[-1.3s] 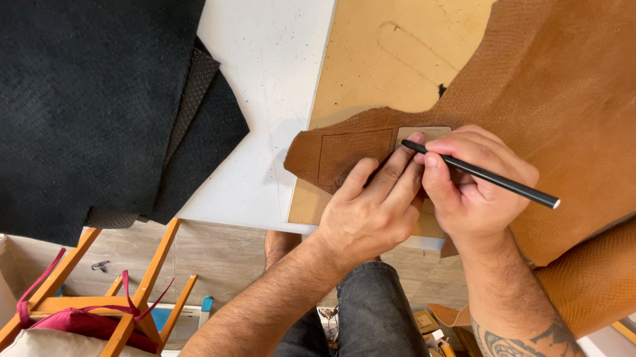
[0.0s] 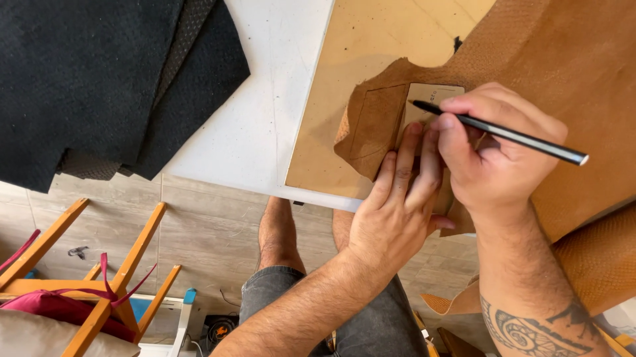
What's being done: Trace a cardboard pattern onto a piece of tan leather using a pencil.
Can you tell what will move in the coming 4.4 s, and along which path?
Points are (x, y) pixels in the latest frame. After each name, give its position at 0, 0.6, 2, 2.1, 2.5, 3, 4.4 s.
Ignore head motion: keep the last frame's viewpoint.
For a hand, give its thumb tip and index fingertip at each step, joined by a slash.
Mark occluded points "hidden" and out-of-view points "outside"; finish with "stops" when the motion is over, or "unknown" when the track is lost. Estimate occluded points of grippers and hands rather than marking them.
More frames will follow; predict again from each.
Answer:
black pencil: (499, 131) (498, 131) (576, 124) (576, 159) (509, 154) (517, 152) (493, 156)
left hand: (452, 220)/(434, 146) (451, 225)/(437, 151) (464, 206)/(442, 138) (430, 188)/(417, 138) (401, 137)/(407, 119) (408, 132)/(423, 115) (419, 126)/(421, 116)
right hand: (448, 111)/(452, 111) (435, 111)/(442, 109) (510, 138)/(506, 136) (521, 145)/(517, 142) (472, 127)/(469, 129) (471, 125)/(473, 133) (440, 131)/(451, 127)

